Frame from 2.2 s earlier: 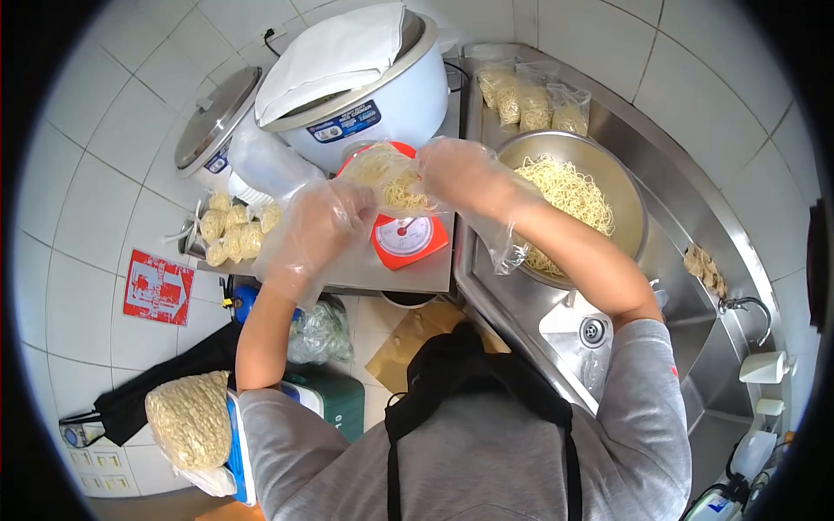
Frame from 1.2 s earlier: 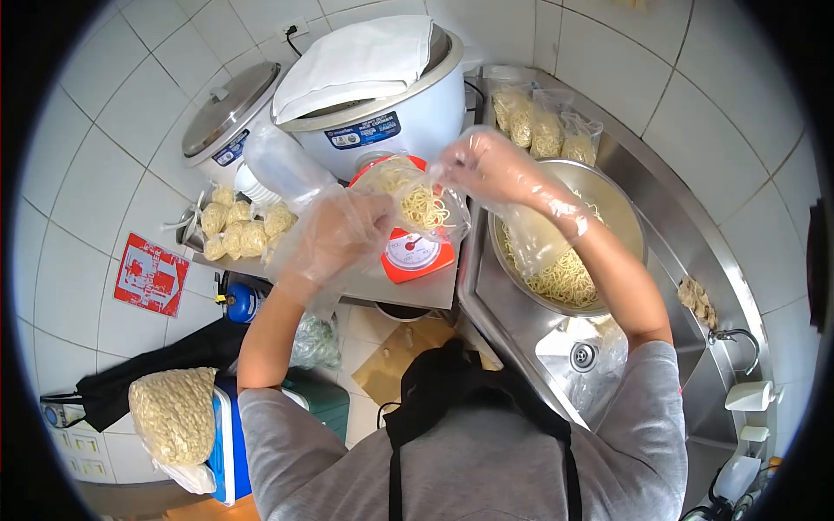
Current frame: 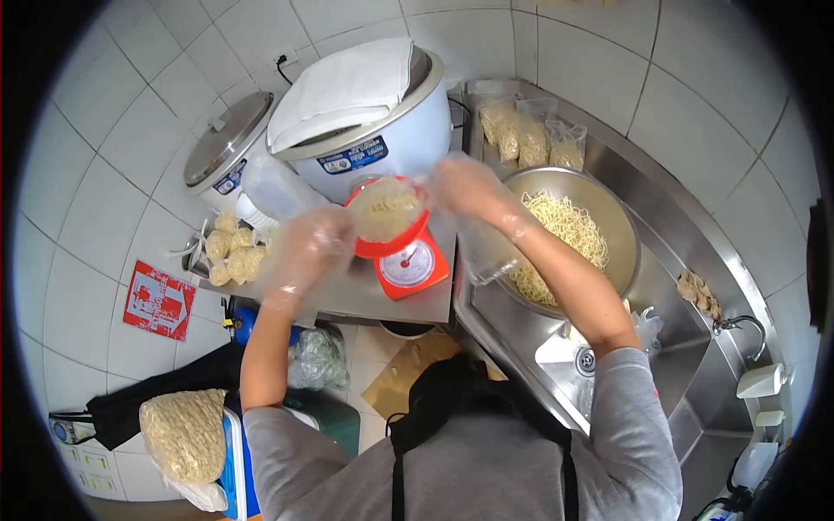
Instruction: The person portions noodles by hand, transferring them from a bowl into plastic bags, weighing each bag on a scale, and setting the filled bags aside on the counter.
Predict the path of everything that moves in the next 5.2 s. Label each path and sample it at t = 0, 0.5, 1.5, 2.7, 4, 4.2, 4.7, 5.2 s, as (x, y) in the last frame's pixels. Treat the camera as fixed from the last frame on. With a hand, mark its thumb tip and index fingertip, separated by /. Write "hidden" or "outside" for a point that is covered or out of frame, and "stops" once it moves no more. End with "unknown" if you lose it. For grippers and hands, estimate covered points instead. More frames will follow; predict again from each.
clear plastic bag of noodles: (387, 208) (384, 211) (409, 218) (475, 229) (523, 137) stops
clear plastic bag for noodles: hidden hidden hidden hidden hidden (240, 189) (228, 165) (398, 107)
left hand: (351, 233)/(352, 218) (365, 244)/(363, 229) (341, 252)/(342, 224) (468, 172)/(449, 165) (242, 142)/(240, 126) (244, 163)/(246, 150) (202, 131)/(205, 129) (344, 14)/(339, 2)
right hand: (420, 191)/(437, 191) (440, 205)/(461, 195) (497, 203)/(517, 205) (512, 156)/(509, 154) (576, 244)/(572, 247) (565, 244)/(562, 246) (562, 246)/(560, 248) (439, 161)/(465, 103)

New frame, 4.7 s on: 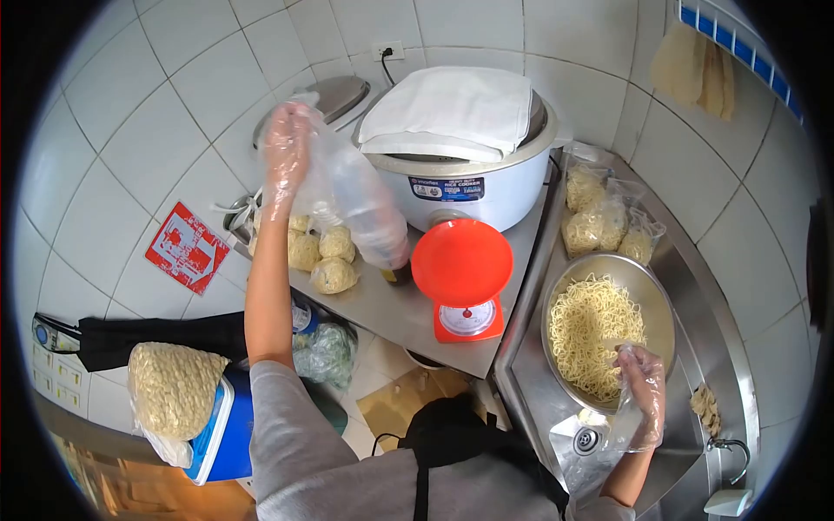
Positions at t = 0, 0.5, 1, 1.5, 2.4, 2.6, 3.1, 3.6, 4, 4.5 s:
clear plastic bag for noodles: (319, 156) (554, 191) (623, 284) (621, 272) (611, 245) (611, 244) (596, 249) (596, 244) (599, 249) (596, 234)
handful of yellow noodles: hidden hidden hidden hidden (675, 285) (644, 309) (605, 344) (633, 310) (601, 324) (703, 258)
left hand: (301, 108)/(303, 105) (543, 62)/(529, 39) (627, 315)/(636, 296) (595, 262)/(612, 248) (581, 243)/(601, 220) (578, 241)/(599, 217) (562, 249)/(586, 223) (560, 243)/(586, 216) (566, 248)/(586, 225) (565, 236)/(584, 210)
right hand: (622, 351)/(618, 350) (565, 256)/(605, 204) (640, 305)/(642, 299) (605, 326)/(620, 303) (681, 283)/(685, 262) (654, 307)/(656, 284) (612, 332)/(613, 335) (647, 292)/(651, 270) (593, 333)/(609, 310) (723, 230)/(729, 207)

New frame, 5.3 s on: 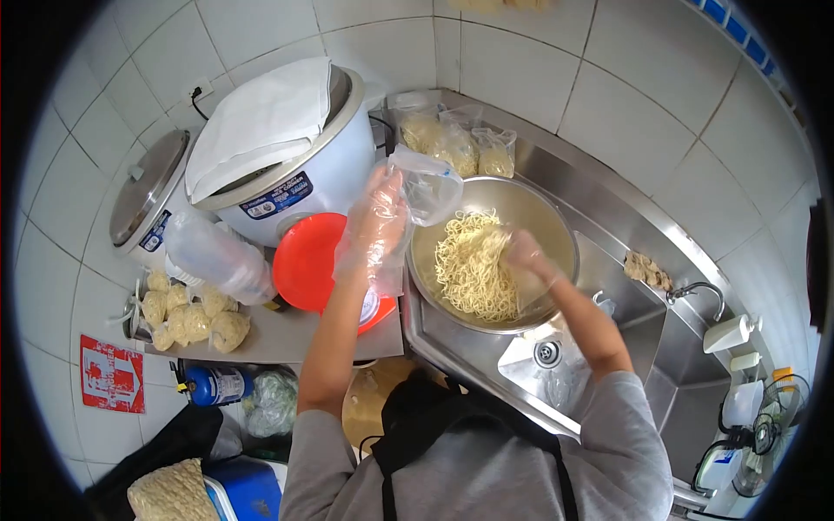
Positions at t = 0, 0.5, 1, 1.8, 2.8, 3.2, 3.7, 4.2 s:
clear plastic bag for noodles: (427, 185) (442, 172) (486, 209) (495, 225) (504, 176) (483, 220) (490, 237) (487, 230)
handful of yellow noodles: (493, 250) (564, 106) (500, 256) (500, 249) (509, 170) (487, 220) (491, 236) (486, 233)
left hand: (393, 197)/(401, 166) (422, 174)/(423, 152) (474, 238)/(502, 212) (489, 241)/(493, 199) (482, 172)/(499, 132) (481, 215)/(497, 178) (473, 233)/(490, 193) (472, 231)/(472, 185)
right hand: (502, 251)/(500, 225) (579, 90)/(577, 76) (498, 246)/(493, 231) (501, 235)/(506, 230) (526, 173)/(514, 157) (493, 206)/(489, 195) (496, 244)/(501, 215) (503, 224)/(495, 205)

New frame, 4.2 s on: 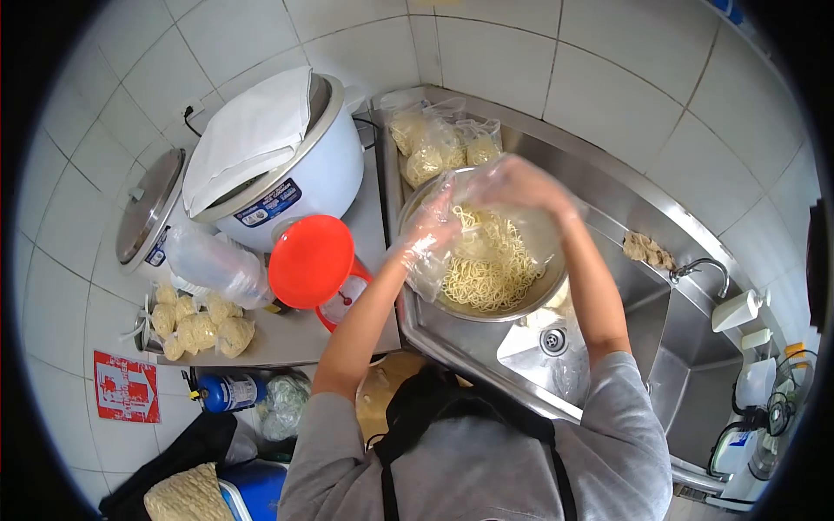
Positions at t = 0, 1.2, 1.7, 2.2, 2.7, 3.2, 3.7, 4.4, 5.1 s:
clear plastic bag for noodles: (469, 219) (437, 207) (452, 218) (454, 213) (446, 225) (455, 223) (426, 210) (322, 253) (316, 252)
handful of yellow noodles: (469, 221) (434, 194) (450, 219) hidden hidden hidden hidden hidden hidden
left hand: (456, 221)/(453, 176) (441, 226)/(435, 191) (441, 232)/(435, 189) (441, 229)/(431, 187) (432, 230)/(424, 186) (428, 226)/(435, 205) (385, 176)/(389, 175) (304, 222)/(310, 216) (293, 254)/(294, 244)
right hand: (483, 211)/(476, 193) (442, 200)/(443, 199) (464, 236)/(459, 187) (457, 174)/(453, 162) (451, 205)/(455, 200) (476, 182)/(486, 189) (457, 165)/(467, 171) (356, 266)/(359, 259) (302, 210)/(301, 212)

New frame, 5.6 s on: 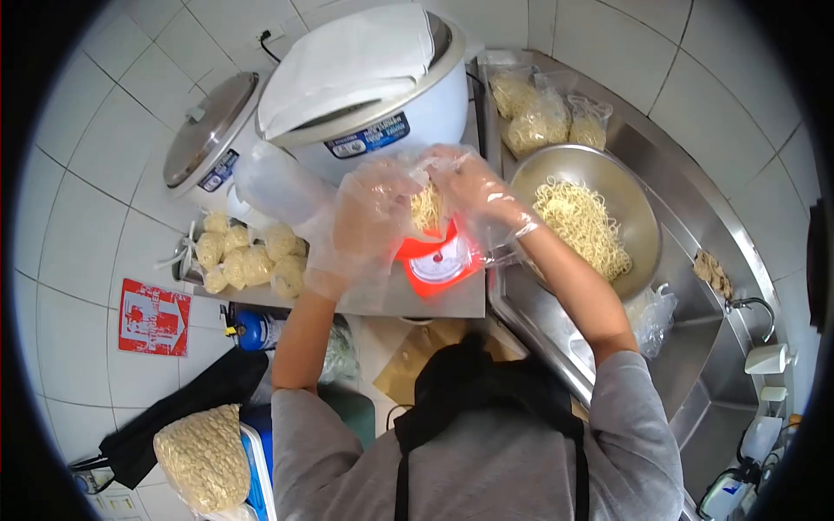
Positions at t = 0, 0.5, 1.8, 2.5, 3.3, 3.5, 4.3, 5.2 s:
clear plastic bag for noodles: (424, 203) (453, 213) (437, 214) (433, 209) (387, 171) (381, 171) (455, 217) (458, 220)
few noodle strands: hidden hidden hidden (694, 90) (357, 122) (385, 159) hidden hidden
left hand: (397, 199)/(413, 185) (437, 217)/(452, 198) (431, 241)/(434, 233) (424, 215)/(421, 172) (355, 164)/(374, 124) (348, 158)/(368, 121) (451, 250)/(457, 219) (424, 279)/(427, 257)
right hand: (431, 166)/(421, 155) (553, 209)/(557, 202) (627, 179)/(632, 181) outside (321, 66)/(354, 54) (371, 96)/(392, 85) (527, 201)/(535, 196) (615, 178)/(620, 178)

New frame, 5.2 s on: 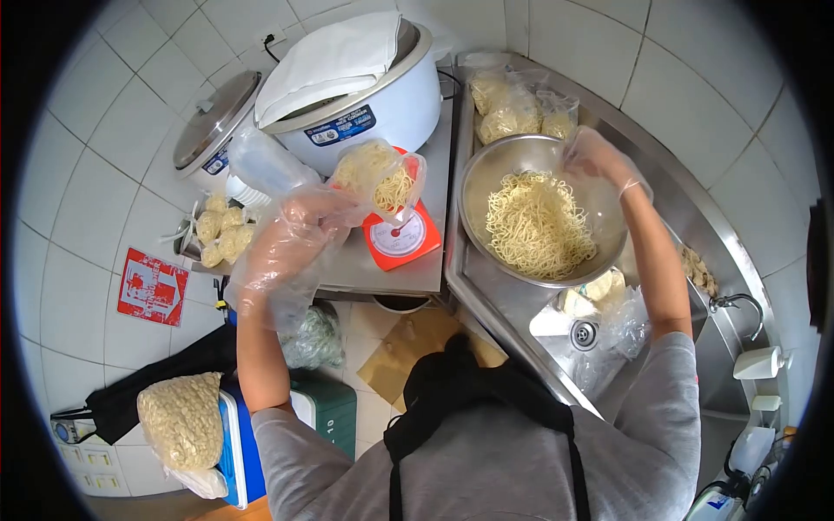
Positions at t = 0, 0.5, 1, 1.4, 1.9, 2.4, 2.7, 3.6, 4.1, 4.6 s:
clear plastic bag for noodles: (380, 180) (380, 180) (376, 176) (378, 173) (342, 145) (343, 148) (339, 152) (366, 190) (377, 196) (377, 196)
few noodle strands: (562, 182) (564, 125) (529, 69) (354, 98) (318, 106) (342, 130) hidden hidden hidden hidden
left hand: (345, 221)/(350, 205) (352, 206)/(355, 190) (388, 208)/(381, 201) (349, 170)/(352, 147) (320, 132)/(331, 111) (322, 129)/(332, 106) (330, 132)/(333, 110) (351, 216)/(371, 195) (324, 246)/(331, 230) (356, 268)/(368, 242)
right hand: (565, 158)/(572, 159) (575, 81)/(585, 87) (535, 27)/(541, 30) (354, 53)/(368, 48) (310, 73)/(319, 64) (339, 106)/(346, 87) (322, 107)/(332, 99) (444, 175)/(451, 168) (497, 181)/(504, 176) (469, 178)/(457, 169)

